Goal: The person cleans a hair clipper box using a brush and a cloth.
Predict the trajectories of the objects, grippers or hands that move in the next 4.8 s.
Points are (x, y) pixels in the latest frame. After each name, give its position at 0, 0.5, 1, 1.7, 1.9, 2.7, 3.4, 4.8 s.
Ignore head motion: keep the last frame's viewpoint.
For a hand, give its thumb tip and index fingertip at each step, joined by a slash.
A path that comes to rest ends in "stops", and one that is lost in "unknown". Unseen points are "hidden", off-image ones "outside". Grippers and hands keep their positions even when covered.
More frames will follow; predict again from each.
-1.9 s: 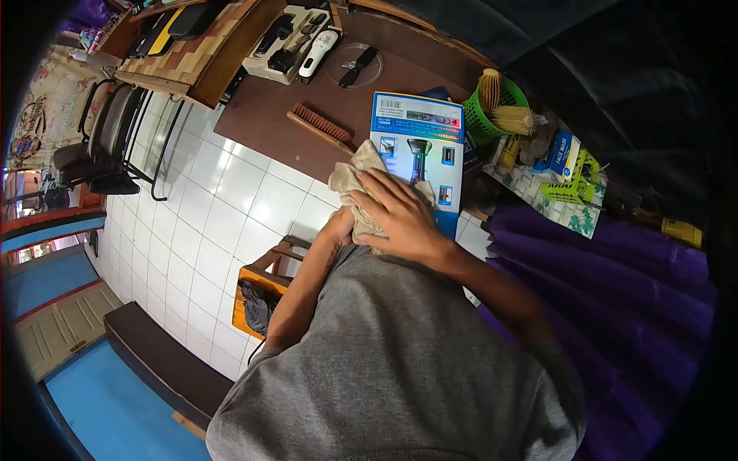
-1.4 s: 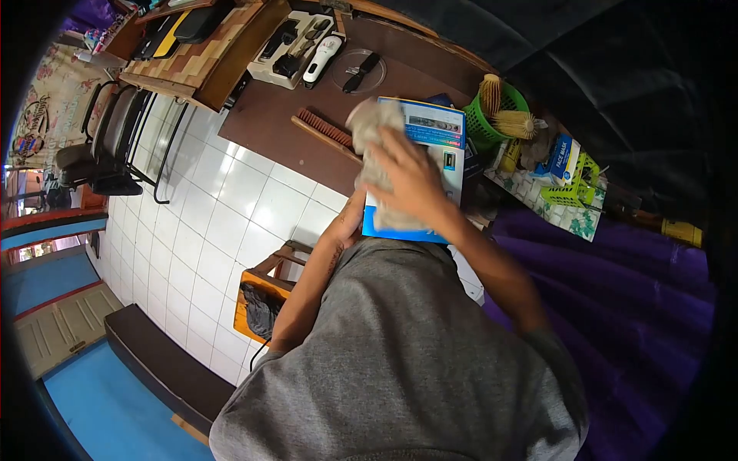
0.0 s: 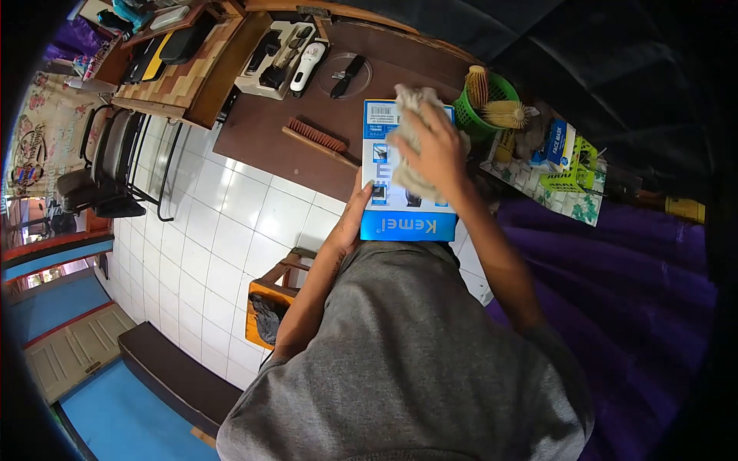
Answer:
beige cleaning cloth: (424, 141) (434, 141) (425, 186) (429, 146) (423, 187) (412, 188) (381, 189) (378, 137)
right hand: (400, 136)/(406, 110) (417, 135)/(429, 113) (414, 205)/(421, 172) (411, 149)/(422, 121) (409, 222)/(416, 188) (404, 217)/(407, 187) (375, 221)/(374, 190) (360, 124)/(358, 104)

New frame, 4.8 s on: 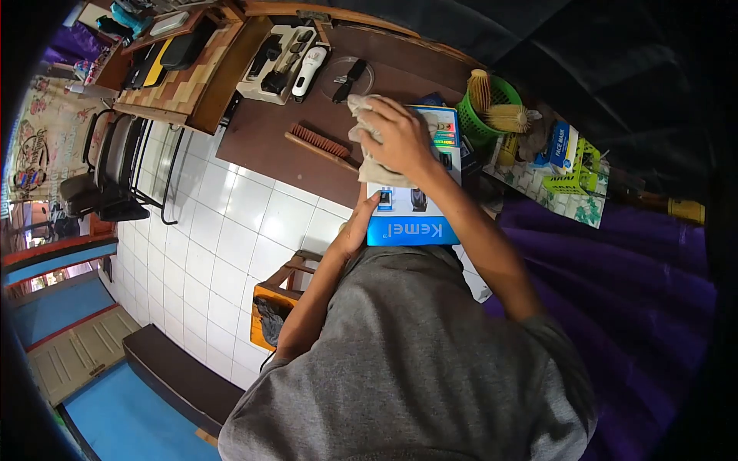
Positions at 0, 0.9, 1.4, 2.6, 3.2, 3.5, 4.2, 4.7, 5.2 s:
beige cleaning cloth: (381, 144) (379, 138) (438, 147) (378, 182) (428, 167) (379, 203) (419, 177) (439, 155) (382, 220)
left hand: (377, 196)/(382, 181) (361, 193)/(371, 193) (367, 192)/(372, 182) (362, 196)/(375, 191) (362, 194)/(371, 183) (367, 208)/(370, 198) (362, 191)/(383, 193) (361, 192)/(375, 187) (372, 232)/(375, 211)
right hand: (363, 131)/(361, 111) (355, 153)/(357, 132) (427, 122)/(442, 104) (347, 176)/(350, 146) (402, 152)/(418, 121) (345, 192)/(344, 165) (400, 163)/(408, 132) (447, 142)/(454, 120) (358, 240)/(346, 220)

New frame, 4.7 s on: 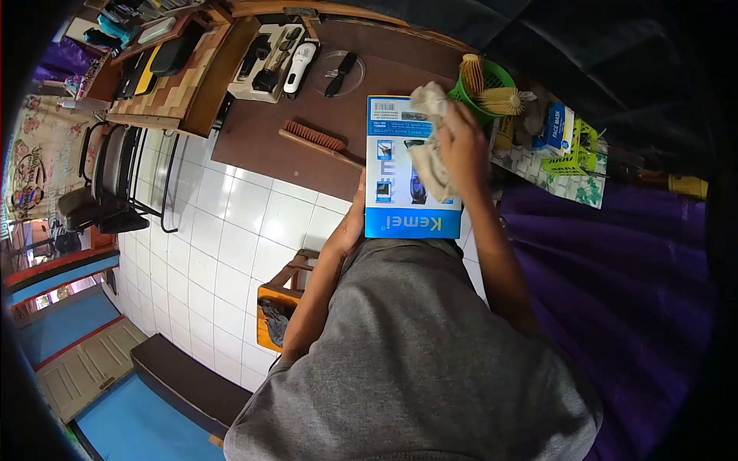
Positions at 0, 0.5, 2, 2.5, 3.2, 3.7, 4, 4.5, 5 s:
beige cleaning cloth: (436, 141) (383, 210) (397, 219) (405, 140) (410, 126) (412, 185) (410, 118) (420, 170) (421, 175)
left hand: (359, 184)/(373, 178) (373, 224)/(375, 202) (354, 194)/(362, 171) (357, 184)/(361, 171) (357, 183)/(363, 174) (360, 183)/(373, 177) (381, 202)/(369, 174) (378, 199)/(372, 178) (372, 191)/(377, 180)
right hand: (443, 127)/(449, 105) (359, 231)/(345, 212) (390, 253)/(368, 245) (386, 121)/(381, 100) (395, 103)/(394, 87) (395, 186)/(381, 170) (398, 96)/(400, 80) (410, 153)/(412, 134) (411, 166)/(413, 141)

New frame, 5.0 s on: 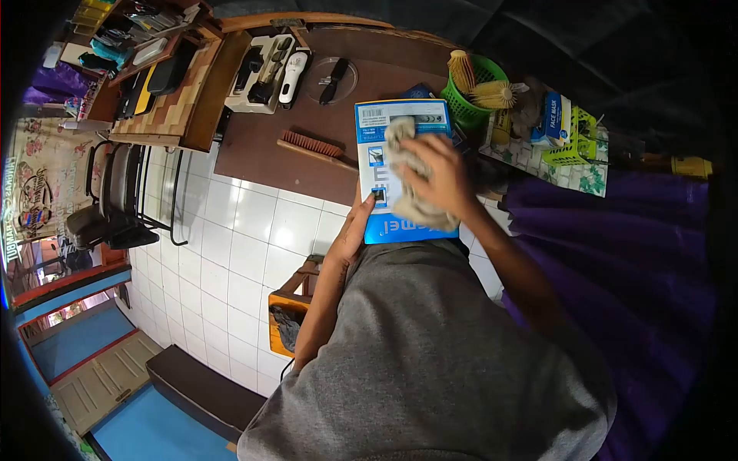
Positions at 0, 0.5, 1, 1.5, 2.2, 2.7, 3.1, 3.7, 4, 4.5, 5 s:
blue and white Kemei clipper box: (406, 172) (407, 171) (407, 171) (407, 168) (407, 167) (405, 166) (407, 169) (404, 165) (408, 163) (429, 157) (423, 158)
beige cleaning cloth: (415, 176) (416, 133) (423, 183) (427, 140) (377, 206) (371, 133) (394, 200) (407, 175) (448, 180) (467, 181) (407, 221)
left hand: (369, 195)/(375, 183) (366, 194)/(372, 182) (367, 191)/(376, 178) (365, 187)/(379, 181) (350, 200)/(366, 193) (362, 189)/(379, 189) (342, 189)/(362, 177) (372, 179)/(370, 173) (383, 160)/(380, 157) (376, 160)/(412, 165) (364, 179)/(401, 178)
right hand: (404, 168)/(404, 143) (409, 112)/(412, 93) (409, 214)/(425, 162) (421, 120)/(433, 92) (354, 226)/(342, 199) (354, 108)/(354, 89) (384, 212)/(370, 185) (413, 197)/(409, 176) (455, 181)/(454, 160) (487, 185)/(477, 154) (413, 250)/(403, 213)

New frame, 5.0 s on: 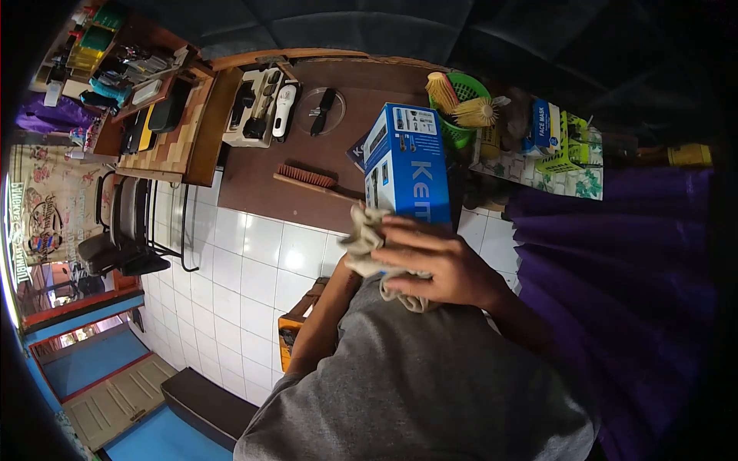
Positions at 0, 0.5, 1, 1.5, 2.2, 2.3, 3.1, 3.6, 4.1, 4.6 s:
blue and white Kemei clipper box: (408, 184) (409, 189) (412, 195) (407, 191) (414, 199) (409, 195) (409, 195) (408, 190) (388, 189) (391, 187)
beige cleaning cloth: (383, 254) (408, 148) (413, 205) (373, 227) (413, 174) (390, 213) (411, 187) (417, 138) (364, 255) (401, 161)
left hand: (353, 209)/(389, 205) (363, 199)/(399, 202) (363, 197)/(400, 205) (360, 200)/(396, 207) (366, 197)/(399, 202) (359, 226)/(386, 206) (361, 196)/(398, 202) (363, 199)/(392, 204) (367, 221)/(370, 196) (391, 273)/(363, 208)
right hand: (391, 280)/(378, 247) (390, 125)/(389, 101) (398, 176)/(392, 151) (380, 242)/(368, 221) (402, 162)/(400, 140) (389, 232)/(384, 208) (401, 187)/(396, 159) (412, 102)/(414, 85) (369, 273)/(357, 255) (377, 132)/(375, 110)

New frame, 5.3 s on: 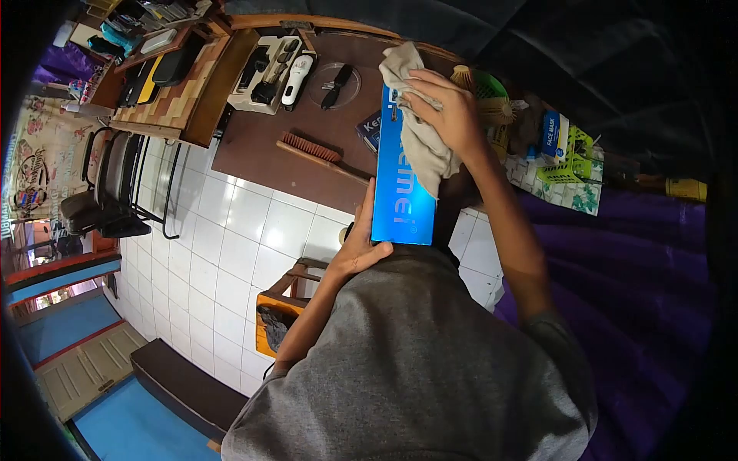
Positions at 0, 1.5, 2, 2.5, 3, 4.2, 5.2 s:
blue and white Kemei clipper box: (407, 161) (400, 160) (401, 157) (398, 156) (397, 153) stops
beige cleaning cloth: (421, 118) (418, 128) (370, 219) (412, 131) (406, 145) (375, 208) (385, 194)
left hand: (396, 249)/(369, 185) (380, 233)/(368, 184) (378, 225)/(375, 205) (368, 224)/(365, 188) (370, 227)/(363, 190) (362, 221)/(361, 193) (354, 222)/(365, 196)
right hand: (406, 106)/(405, 86) (411, 109)/(409, 90) (383, 236)/(369, 221) (399, 110)/(399, 92) (399, 129)/(393, 111) (374, 219)/(362, 203) (388, 203)/(381, 186)

